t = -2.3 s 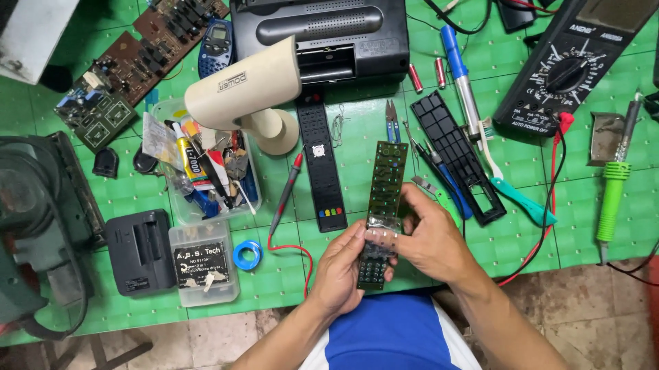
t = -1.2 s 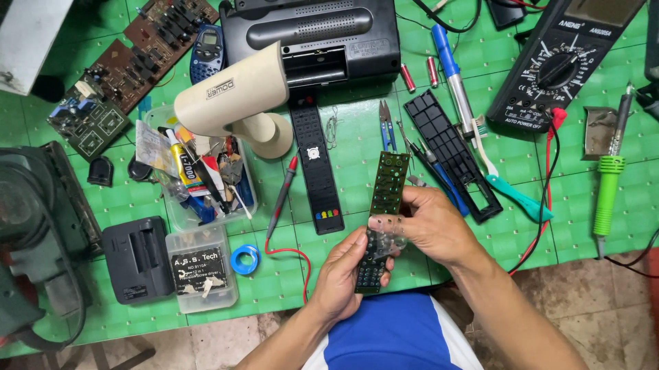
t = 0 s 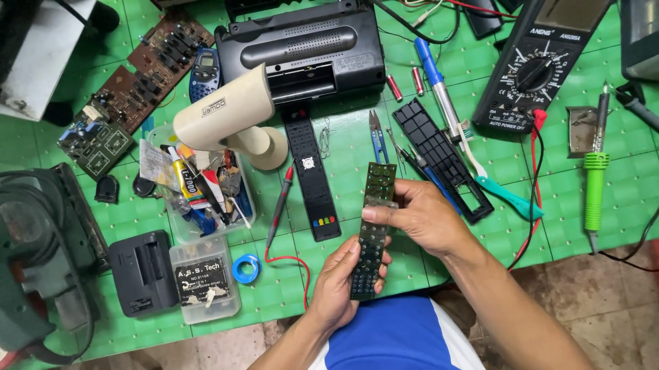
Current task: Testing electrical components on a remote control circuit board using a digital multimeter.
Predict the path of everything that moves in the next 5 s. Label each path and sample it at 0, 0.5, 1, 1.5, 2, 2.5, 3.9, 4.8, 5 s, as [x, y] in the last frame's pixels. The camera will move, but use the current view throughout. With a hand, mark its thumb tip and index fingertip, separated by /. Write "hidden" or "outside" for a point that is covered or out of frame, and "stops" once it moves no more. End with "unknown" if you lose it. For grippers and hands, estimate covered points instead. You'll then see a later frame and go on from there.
long green remote control circuit board: [373, 231] [372, 233] [371, 239] [373, 239] [374, 240] [372, 252] [367, 258] [360, 251] [367, 252]
left hand: [360, 243]/[386, 239] [357, 245]/[384, 240] [357, 250]/[383, 247] [356, 250]/[384, 246] [358, 248]/[384, 247] [363, 205]/[360, 188] [375, 221]/[373, 201] [354, 203]/[363, 204] [367, 223]/[365, 202]
right hand: [364, 214]/[369, 208] [367, 201]/[368, 210] [368, 200]/[367, 205] [373, 189]/[379, 214] [374, 187]/[386, 214] [364, 202]/[387, 229] [367, 203]/[379, 233] [363, 202]/[390, 231] [370, 199]/[397, 229]

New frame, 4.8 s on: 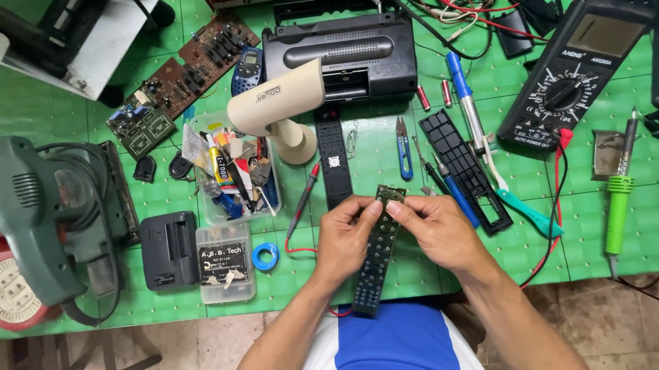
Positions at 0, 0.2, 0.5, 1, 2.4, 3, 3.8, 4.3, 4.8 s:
left hand: [378, 203]/[385, 205] [388, 223]/[387, 204] [378, 205]/[380, 211] [379, 205]/[380, 210] [370, 200]/[378, 209] [380, 207]/[386, 216] stops
right hand: [386, 202]/[410, 233] [393, 201]/[417, 231] [388, 207]/[412, 236] [387, 207]/[406, 233] [382, 208]/[388, 200] [385, 205]/[389, 206] [401, 196]/[399, 208] [402, 200]/[400, 207] [392, 205]/[394, 208]

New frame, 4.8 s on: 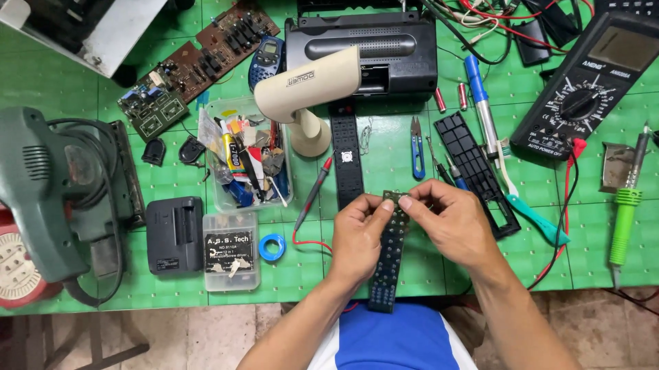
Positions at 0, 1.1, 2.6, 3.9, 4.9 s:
long green remote control circuit board: [389, 252] [395, 269] [395, 273] [394, 278] [394, 279]
left hand: [388, 202]/[392, 206] [387, 198]/[387, 203] [388, 212]/[386, 206] [391, 213]/[388, 211] [395, 219]/[389, 214]
right hand: [405, 203]/[407, 206] [405, 205]/[409, 214] [403, 210]/[406, 218] [399, 215]/[404, 222] [406, 210]/[406, 227]

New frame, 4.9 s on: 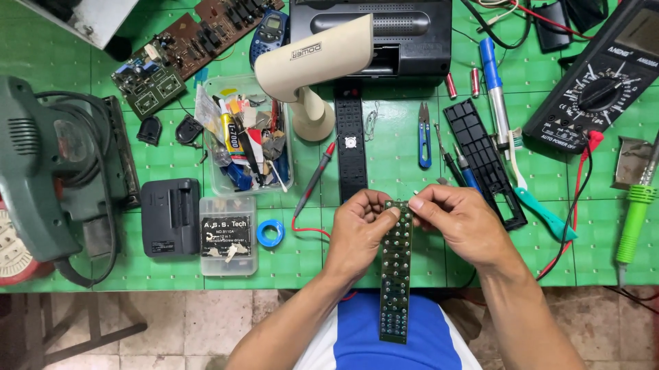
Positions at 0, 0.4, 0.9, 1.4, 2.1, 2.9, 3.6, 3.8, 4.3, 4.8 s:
left hand: [399, 209]/[393, 203] [398, 209]/[393, 202] [397, 208]/[392, 206] [398, 209]/[394, 207] [398, 210]/[391, 207] [391, 210]/[389, 206] [385, 220]/[388, 207] [388, 220]/[388, 204] [393, 217]/[391, 205] [394, 227]/[391, 202]
right hand: [411, 200]/[410, 218] [412, 200]/[411, 216] [415, 210]/[409, 216] [413, 205]/[412, 215] [416, 218]/[411, 221] stops

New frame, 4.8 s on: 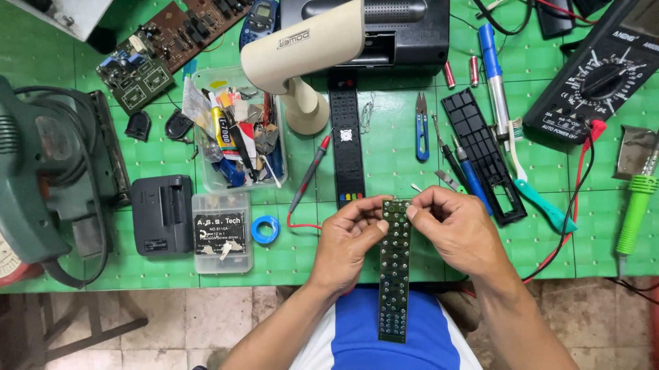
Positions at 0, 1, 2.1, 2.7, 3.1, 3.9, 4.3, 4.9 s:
long green remote control circuit board: [394, 270] [397, 276] [370, 199] [383, 189] [374, 184] [381, 187] [387, 193] [392, 194]
left hand: [390, 222]/[387, 197] [394, 235]/[391, 229] [332, 177]/[327, 173] [387, 224]/[374, 204] [375, 206]/[370, 200] [382, 214]/[376, 206] [383, 210]/[373, 190] [386, 204]/[377, 192]
right hand: [414, 213]/[411, 216] [390, 204]/[394, 201] [401, 255]/[414, 267] [396, 246]/[404, 260] [402, 225]/[396, 255] [395, 231]/[405, 243] [400, 235]/[407, 249] [399, 235]/[407, 250]

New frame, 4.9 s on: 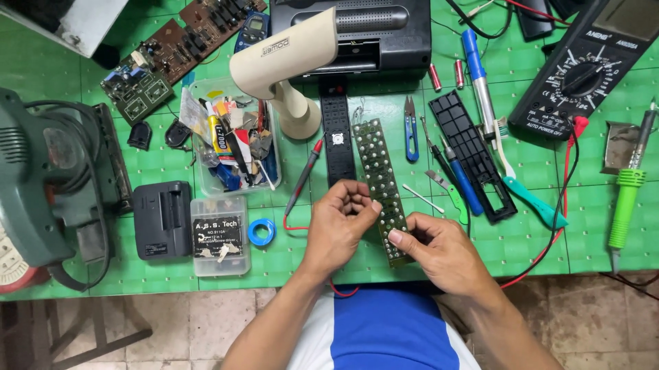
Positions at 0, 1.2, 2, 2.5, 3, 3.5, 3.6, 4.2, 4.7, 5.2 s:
long green remote control circuit board: [383, 192] [373, 217] [370, 254] [368, 249] stops
white cotton swab: [423, 198] [423, 198] [415, 194] [409, 205] [399, 205] [386, 224] [387, 216] [390, 219] [389, 228] [387, 236]
left hand: [378, 202]/[370, 191] [361, 158]/[358, 172] [349, 217]/[385, 209] [350, 214]/[383, 212] [360, 216]/[382, 211] [359, 218]/[382, 223] [353, 210]/[383, 220] [345, 210]/[385, 223] [358, 211]/[380, 229] [359, 211]/[378, 230]
right hand: [392, 232]/[399, 247] [383, 257]/[402, 273] [413, 191]/[413, 192] [407, 204]/[405, 204] [393, 204]/[392, 203] [386, 223]/[388, 223] [389, 217]/[390, 215] [393, 220]/[394, 219] [394, 228]/[395, 227] [390, 239]/[389, 236]

